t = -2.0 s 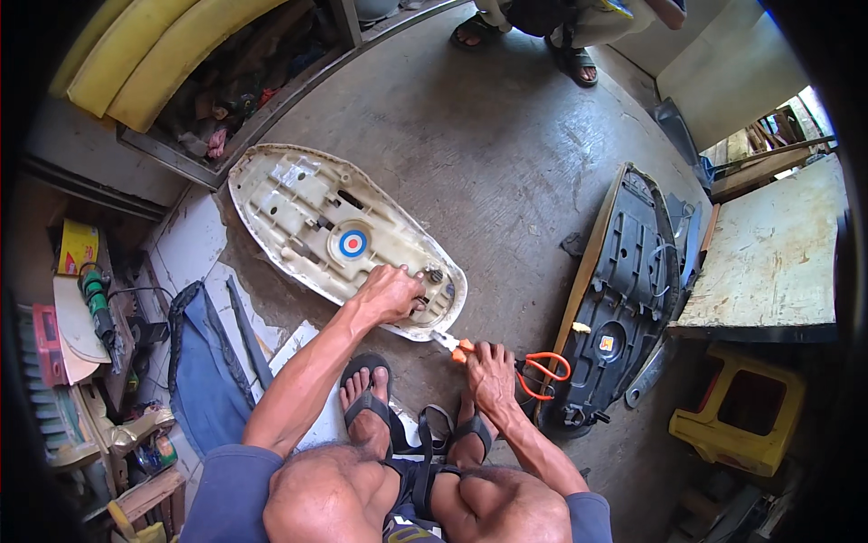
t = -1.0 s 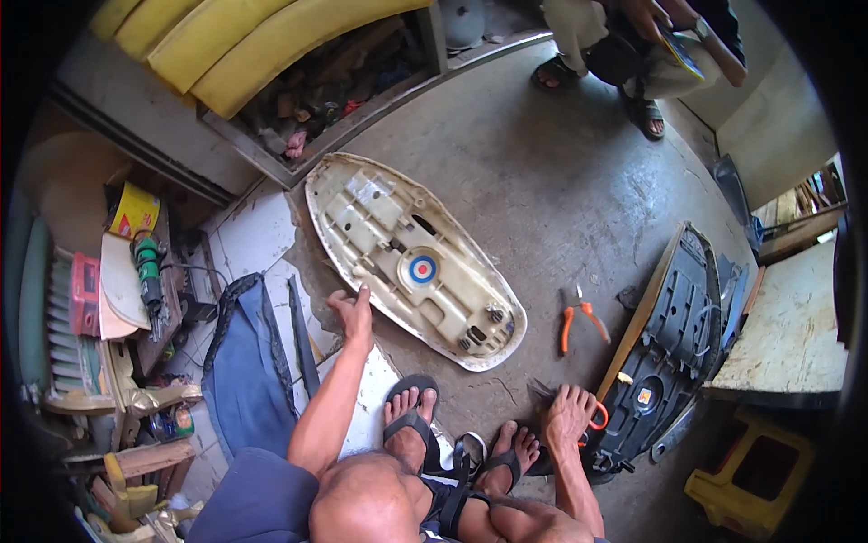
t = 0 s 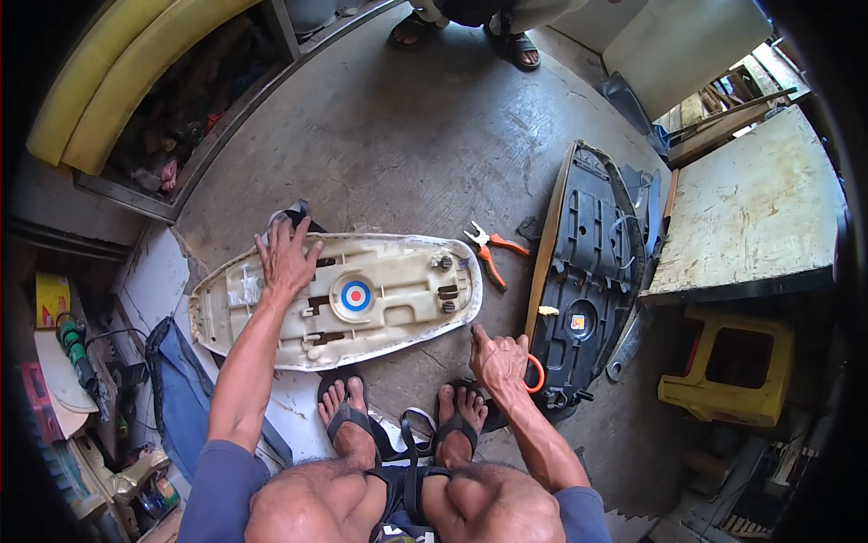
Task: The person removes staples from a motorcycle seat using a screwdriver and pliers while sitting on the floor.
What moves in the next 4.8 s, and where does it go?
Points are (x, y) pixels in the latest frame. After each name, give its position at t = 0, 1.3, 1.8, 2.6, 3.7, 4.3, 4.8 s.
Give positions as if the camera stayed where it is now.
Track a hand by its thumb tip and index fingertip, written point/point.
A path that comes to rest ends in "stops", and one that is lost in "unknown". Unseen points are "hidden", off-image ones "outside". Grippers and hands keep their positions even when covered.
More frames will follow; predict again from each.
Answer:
orange-handled scissors: (515, 367) (467, 369) (488, 361) (508, 352) (486, 362) (494, 354) (489, 352)
right hand: (478, 341)/(479, 328) (463, 329)/(470, 317) (458, 325)/(459, 316) (465, 335)/(472, 335) (449, 325)/(456, 318) (454, 329)/(460, 332) (452, 327)/(458, 322)

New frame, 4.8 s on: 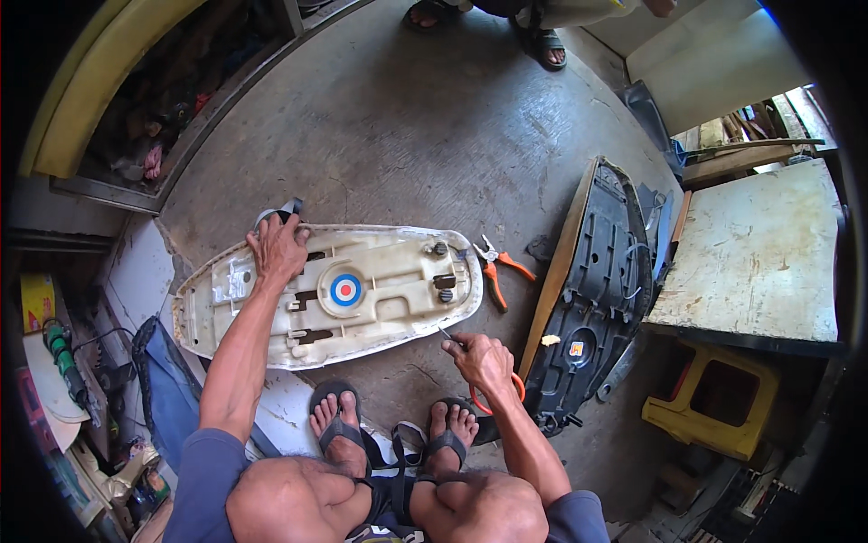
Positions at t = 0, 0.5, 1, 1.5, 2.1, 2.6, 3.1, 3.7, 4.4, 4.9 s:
cream plastic motorcycle seat base: (325, 292) (329, 296) (327, 291) (325, 292) (336, 325) stops
orange-handled scissors: (486, 376) (449, 387) (478, 375) (446, 384) (464, 379) (462, 378) (472, 363) (441, 389) (452, 372) (442, 392)
left hand: (304, 233)/(296, 218) (307, 237)/(300, 223) (304, 235)/(297, 221) (300, 235)/(291, 223) (292, 289)/(279, 291) (295, 277)/(281, 280) (297, 279)/(282, 282) (296, 274)/(282, 277) (297, 276)/(284, 280) (300, 270)/(286, 273)
right hand: (450, 346)/(455, 339) (439, 343)/(439, 350) (436, 341)/(442, 340) (426, 348)/(428, 357) (431, 338)/(435, 337) (431, 334)/(434, 342) (421, 335)/(429, 335) (415, 346)/(420, 348) (402, 355)/(414, 353) (395, 356)/(406, 355)

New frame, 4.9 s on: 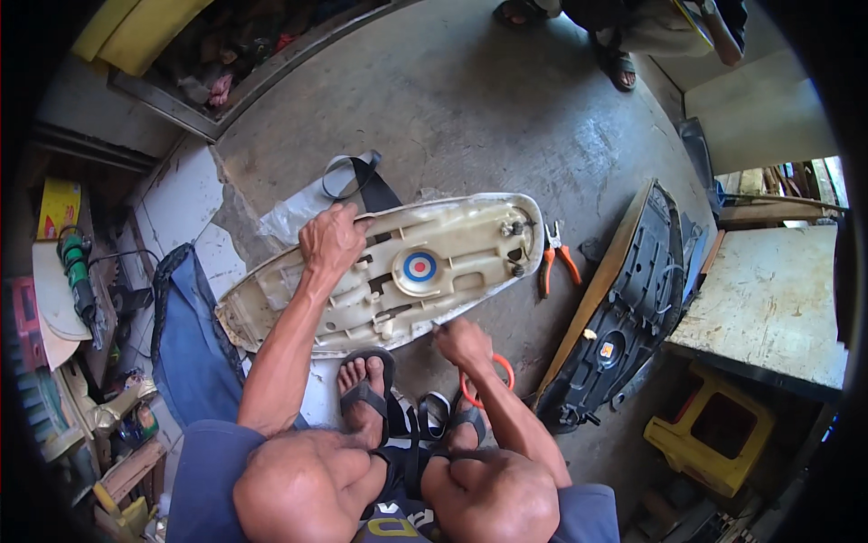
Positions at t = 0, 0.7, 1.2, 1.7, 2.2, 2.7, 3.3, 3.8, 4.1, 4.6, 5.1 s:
cream plastic motorcycle seat base: (391, 276) (389, 273) (408, 235) (405, 229) (398, 230) (395, 231) (406, 231) (405, 235) (415, 233) (412, 232) (403, 231)
orange-handled scissors: (475, 368) (442, 380) (486, 342) (490, 322) (489, 329) (484, 332) (456, 352) (461, 357) (475, 338) (471, 339) (463, 346)
left hand: (367, 218)/(350, 219) (367, 218)/(351, 220) (384, 198)/(355, 195) (369, 213)/(350, 195) (366, 213)/(349, 193) (363, 209)/(347, 191) (367, 208)/(351, 187) (369, 210)/(354, 191) (368, 212)/(353, 191) (370, 208)/(355, 186) (364, 211)/(351, 192)
right hand: (437, 324)/(445, 326) (424, 333)/(429, 343) (454, 297)/(457, 296) (457, 280)/(461, 284) (447, 292)/(451, 293) (443, 295)/(449, 301) (439, 302)/(436, 304) (432, 316)/(435, 317) (428, 316)/(434, 317) (419, 319)/(426, 319) (418, 322)/(425, 324)

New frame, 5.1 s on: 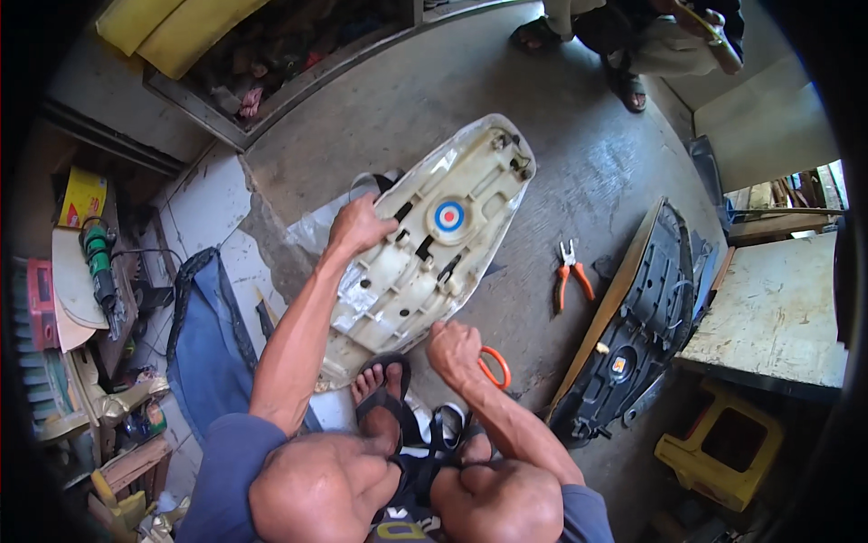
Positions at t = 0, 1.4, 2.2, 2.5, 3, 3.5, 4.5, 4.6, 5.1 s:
cream plastic motorcycle seat base: (425, 247) (414, 252) (421, 226) (426, 222) (425, 220) (423, 223) (422, 215) (423, 226) (402, 186)
orange-handled scissors: (479, 360) (471, 375) (486, 343) (498, 340) (496, 343) (491, 342) (480, 346) (471, 351) (494, 365)
left hand: (388, 226)/(375, 208) (384, 215)/(373, 194) (374, 237)/(378, 226) (383, 234)/(382, 216) (378, 236)/(377, 219) (381, 235)/(382, 219) (378, 237)/(378, 220) (379, 234)/(379, 216) (369, 184)/(366, 173)
right hand: (435, 335)/(442, 338) (429, 333)/(431, 328) (447, 302)/(453, 308) (453, 315)/(454, 315) (443, 322)/(449, 324) (443, 324)/(447, 328) (423, 346)/(431, 345) (422, 341)/(428, 341) (459, 324)/(461, 321)

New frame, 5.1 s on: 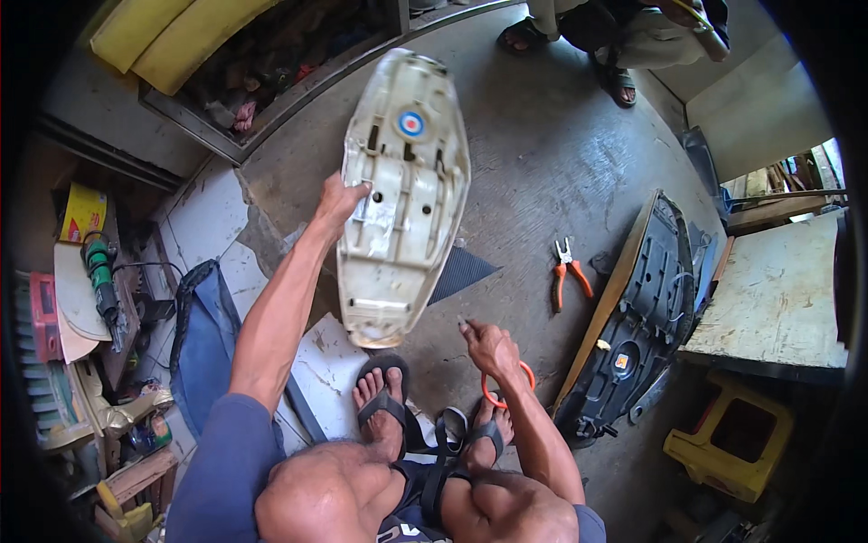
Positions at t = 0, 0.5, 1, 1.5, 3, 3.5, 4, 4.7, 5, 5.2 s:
cream plastic motorcycle seat base: (403, 193) (402, 194) (402, 191) (395, 197) (389, 212) (389, 213) (389, 216) (389, 218) (396, 224) (396, 224)
orange-handled pliers: (567, 269) (567, 269) (567, 269) (567, 269) (457, 362) (463, 351) (456, 342) (436, 370) (455, 337) (457, 332)
orange-handled scissors: (499, 369) (507, 342) (506, 328) (498, 351) (535, 355) stops
left hand: (371, 192)/(367, 181) (369, 195)/(358, 183) (369, 196)/(358, 185) (362, 201)/(352, 193) (356, 217)/(344, 208) (356, 218)/(344, 209) (356, 220)/(344, 210) (358, 224)/(348, 209) stops
right hand: (463, 329)/(465, 327) (463, 316)/(464, 318) (459, 316)/(461, 317) (444, 333)/(452, 338) (462, 363)/(449, 365) (459, 359)/(474, 369) (450, 357)/(461, 351) (429, 380)/(434, 389) (455, 334)/(443, 345) (463, 320)/(450, 339)

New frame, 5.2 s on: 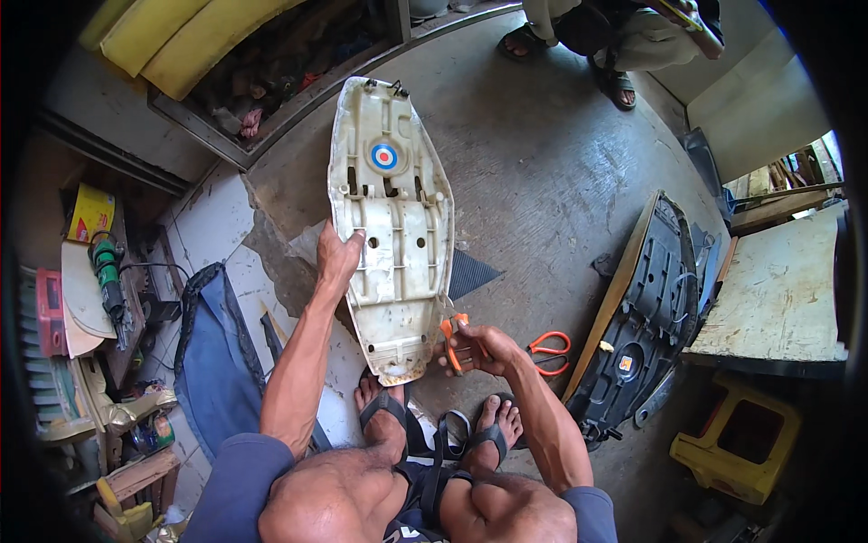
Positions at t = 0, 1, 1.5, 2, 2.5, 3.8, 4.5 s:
cream plastic motorcycle seat base: (393, 227) (390, 227) (388, 229) (401, 222) (418, 231) stops
orange-handled pliers: (454, 331) (465, 316) (455, 336) (456, 343) (438, 346) stops
left hand: (359, 232)/(351, 215) (355, 233)/(350, 217) (355, 235)/(351, 218) (364, 222)/(364, 202) (378, 231)/(375, 203) stops
right hand: (461, 321)/(448, 340) (457, 319)/(464, 340) (452, 337)/(445, 349) (449, 346)/(442, 353) (429, 352)/(432, 360) (444, 355)/(450, 348) (432, 341)/(429, 356)

